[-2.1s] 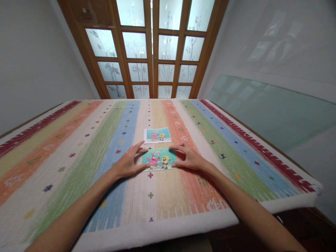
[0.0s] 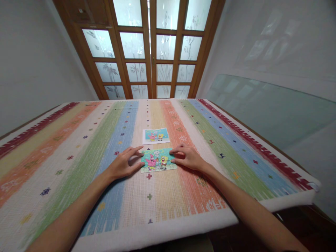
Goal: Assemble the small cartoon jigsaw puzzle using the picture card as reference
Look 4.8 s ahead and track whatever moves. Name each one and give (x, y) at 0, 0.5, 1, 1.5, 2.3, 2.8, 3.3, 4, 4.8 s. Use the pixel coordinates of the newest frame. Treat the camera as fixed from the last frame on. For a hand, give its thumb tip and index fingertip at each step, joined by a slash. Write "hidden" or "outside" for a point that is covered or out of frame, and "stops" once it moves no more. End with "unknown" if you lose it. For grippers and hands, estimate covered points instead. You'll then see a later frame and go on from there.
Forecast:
small cartoon jigsaw puzzle: (158, 160) (158, 160) (158, 160) (158, 160) (158, 160) (158, 160) (158, 160) (158, 159) (166, 158)
left hand: (142, 163)/(145, 147) (147, 167)/(153, 162) (146, 167)/(153, 160) (146, 167)/(153, 159) (150, 168)/(155, 159) (149, 163)/(152, 152) (139, 154)/(137, 161) (141, 155)/(138, 164) (142, 157)/(138, 166)
right hand: (172, 160)/(169, 155) (170, 161)/(168, 160) (168, 161)/(165, 159) (168, 161)/(164, 160) (167, 163)/(161, 160) (168, 160)/(163, 159) (169, 157)/(163, 154) (144, 179)/(147, 160) (155, 178)/(156, 160)

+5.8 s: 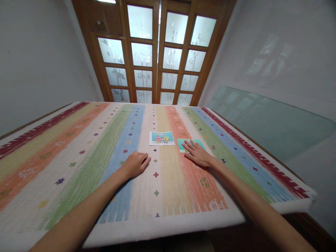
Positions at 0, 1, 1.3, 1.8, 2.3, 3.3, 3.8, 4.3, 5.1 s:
small cartoon jigsaw puzzle: (191, 146) (186, 139) stops
left hand: (150, 159)/(145, 165) (150, 158)/(144, 166) (150, 157)/(145, 164) (154, 163)/(156, 159) (154, 170)/(160, 156) stops
right hand: (184, 155)/(181, 145) (183, 141)/(178, 136) (186, 143)/(180, 135) (170, 169)/(166, 154) stops

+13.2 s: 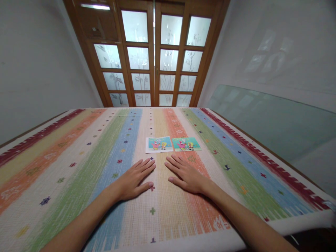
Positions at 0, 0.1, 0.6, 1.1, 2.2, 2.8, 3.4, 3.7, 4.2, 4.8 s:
small cartoon jigsaw puzzle: (186, 144) (186, 144) (186, 144) (186, 144) (186, 144) (186, 144) (186, 145) (175, 157) (169, 160) (165, 168)
cartoon picture card: (159, 145) (159, 145) (159, 145) (159, 145) (158, 144) (101, 158) (90, 157) (96, 157) stops
left hand: (152, 186)/(158, 165) (152, 186)/(158, 165) (152, 185)/(157, 165) (152, 185)/(158, 165) (170, 156)/(167, 149) (111, 170)/(112, 162) (100, 167)/(101, 160) (112, 165)/(113, 155) (167, 172)/(163, 151) (161, 180)/(161, 155)
right hand: (169, 181)/(164, 164) (169, 180)/(163, 164) (169, 181)/(164, 164) (169, 180)/(163, 164) (172, 178)/(166, 171) (173, 177)/(166, 170) (183, 157)/(181, 150) (175, 169)/(170, 163) (175, 172)/(170, 151) (169, 170)/(167, 159)

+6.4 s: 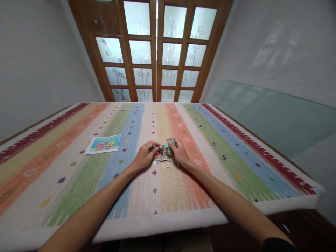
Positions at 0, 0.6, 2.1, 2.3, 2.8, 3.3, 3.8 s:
left hand: (158, 149)/(160, 148) (155, 147)/(159, 146) (155, 152)/(161, 145) (159, 165)/(161, 148) (157, 157)/(162, 149) (157, 150)/(159, 142) (155, 144)/(156, 140)
right hand: (168, 141)/(167, 142) (168, 143)/(166, 142) (167, 146)/(163, 148) (164, 159)/(162, 148) (162, 157)/(160, 154) (164, 152)/(160, 148) (162, 160)/(158, 156)

